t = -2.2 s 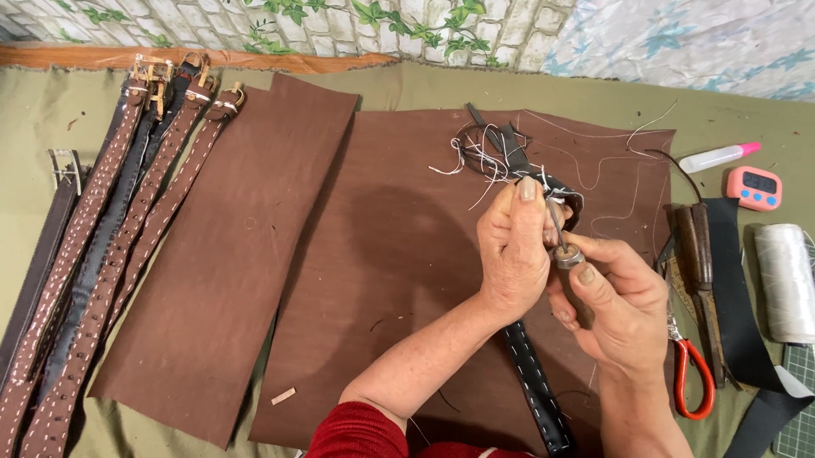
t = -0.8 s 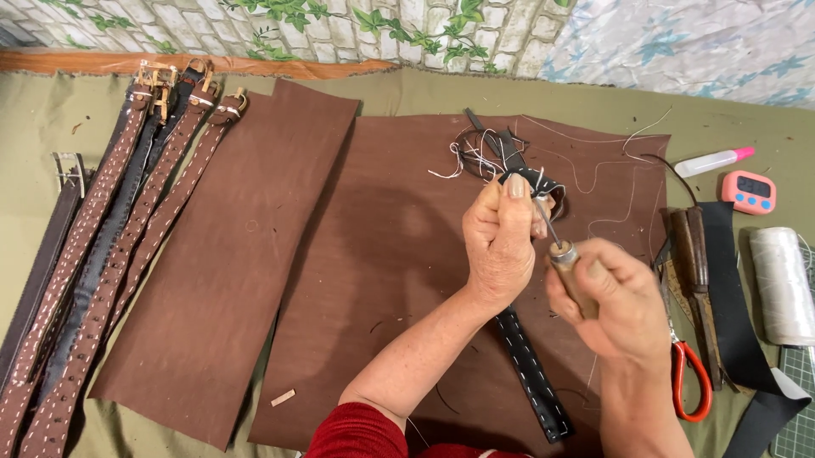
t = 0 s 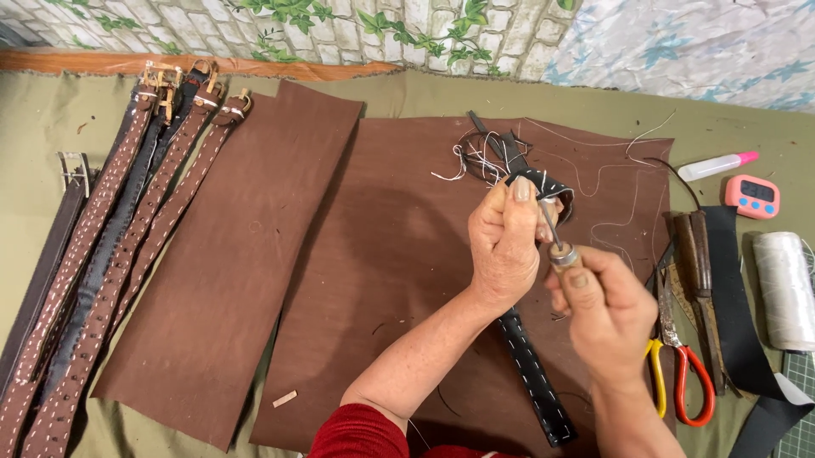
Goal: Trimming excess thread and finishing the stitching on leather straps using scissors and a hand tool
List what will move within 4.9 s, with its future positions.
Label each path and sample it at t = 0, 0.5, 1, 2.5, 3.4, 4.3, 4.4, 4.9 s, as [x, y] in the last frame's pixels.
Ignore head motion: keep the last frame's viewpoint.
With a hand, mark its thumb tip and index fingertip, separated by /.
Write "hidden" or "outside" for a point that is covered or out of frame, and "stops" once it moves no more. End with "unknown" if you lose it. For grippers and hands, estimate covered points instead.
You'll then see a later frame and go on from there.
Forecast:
wooden-handled awl: [565, 258] [568, 262] [567, 256] [564, 263] [545, 268] [541, 268] [538, 267] [544, 262]
black leather strap with white stitching: [509, 321] [505, 325] [508, 325] [497, 325] [470, 295] [471, 291] stops
left hand: [522, 183]/[531, 228] [526, 191]/[534, 232] [526, 186]/[540, 223] [517, 187]/[519, 217] [512, 195]/[523, 200] [510, 204]/[512, 197] [506, 206]/[510, 203] [503, 184]/[507, 186]
right hand: [569, 271]/[561, 261] [589, 273]/[567, 277] [571, 270]/[563, 249] [587, 264]/[544, 271] [570, 260]/[535, 277] [563, 261]/[530, 278] [559, 262]/[529, 277] [556, 268]/[527, 271]

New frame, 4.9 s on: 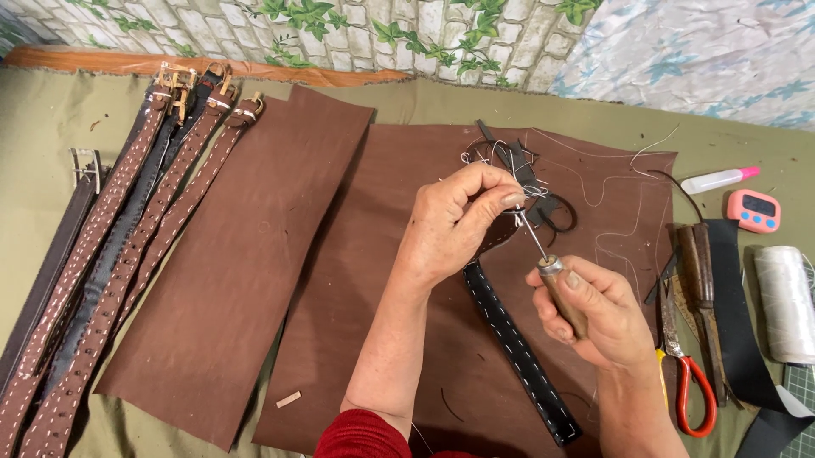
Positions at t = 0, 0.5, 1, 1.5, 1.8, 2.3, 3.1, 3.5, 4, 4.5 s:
wooden-handled awl: [551, 268] [550, 272] [548, 279] [547, 270] [563, 258] [564, 262] [568, 276] [569, 281] [574, 283] [574, 273]
black leather strap with white stitching: [483, 291] [484, 291] [483, 294] [486, 294] [493, 298] [491, 297] [492, 294] [497, 297] [504, 300] [501, 304]
left hand: [516, 190]/[520, 193] [523, 192]/[524, 199] [515, 203]/[516, 213] [524, 177]/[519, 170] [553, 209]/[525, 179] [535, 199]/[542, 166] [532, 195]/[549, 198] [534, 200]/[544, 201] [534, 197]/[544, 197] [537, 192]/[545, 186]
right hand: [564, 275]/[534, 277] [568, 275]/[534, 289] [568, 273]/[536, 303] [559, 278]/[526, 283] [564, 268]/[544, 261] [557, 271]/[542, 266] [563, 291]/[547, 284] [577, 298]/[543, 301] [595, 295]/[553, 318] [606, 261]/[535, 288]

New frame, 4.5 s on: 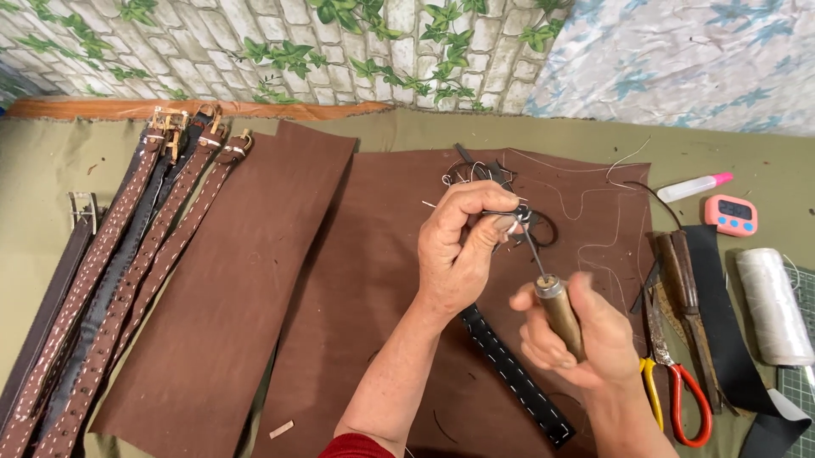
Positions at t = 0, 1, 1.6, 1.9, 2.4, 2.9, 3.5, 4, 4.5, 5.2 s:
wooden-handled awl: [549, 288] [559, 284] [560, 278] [561, 271] [548, 276] [546, 277] [538, 278] [546, 279] [545, 276] [557, 268]
left hand: [502, 213]/[508, 208] [512, 216]/[495, 199] [521, 212]/[522, 202] [513, 206]/[516, 198] [511, 208]/[513, 195] [509, 203]/[508, 192] [508, 203]/[512, 191] [506, 203]/[511, 194] [510, 201]/[507, 190] [511, 209]/[507, 193]
right hand: [578, 275]/[513, 304] [578, 290]/[538, 301] [573, 292]/[544, 271] [551, 293]/[578, 259] [553, 292]/[542, 276] [568, 283]/[519, 301] [558, 285]/[511, 302] [565, 275]/[528, 300] [569, 278]/[525, 309] [550, 291]/[560, 271]

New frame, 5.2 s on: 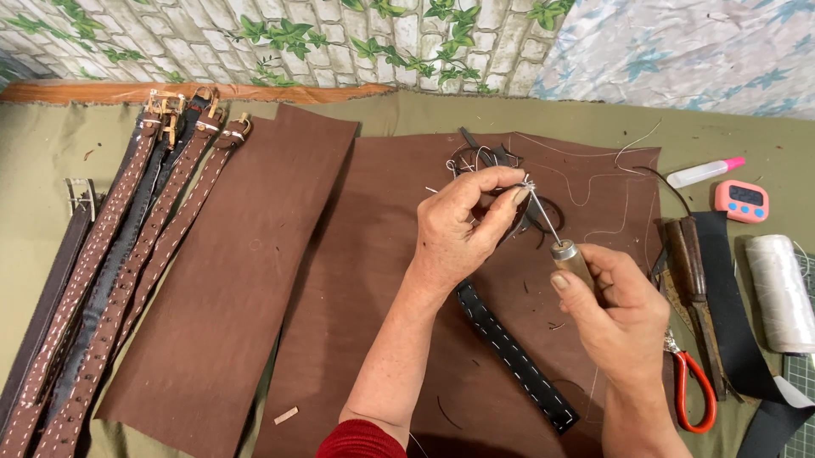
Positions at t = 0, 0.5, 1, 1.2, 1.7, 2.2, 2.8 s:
wooden-handled awl: [565, 253] [558, 253] [541, 260] [549, 261] [537, 291] [623, 256] [635, 276]
black leather strap with white stitching: [471, 304] [471, 301] [469, 303] [470, 304] [468, 301] [473, 301] [504, 323]
left hand: [520, 192]/[516, 176] [508, 189]/[513, 176] [497, 196]/[508, 186] [503, 193]/[508, 184] [475, 177]/[481, 166] [510, 195]/[512, 174] [576, 247]/[567, 227]
right hand: [558, 276]/[568, 256] [553, 277]/[567, 254] [545, 282]/[530, 274] [574, 268]/[530, 291] [550, 310]/[552, 316] [584, 269]/[619, 255] [590, 251]/[627, 251]

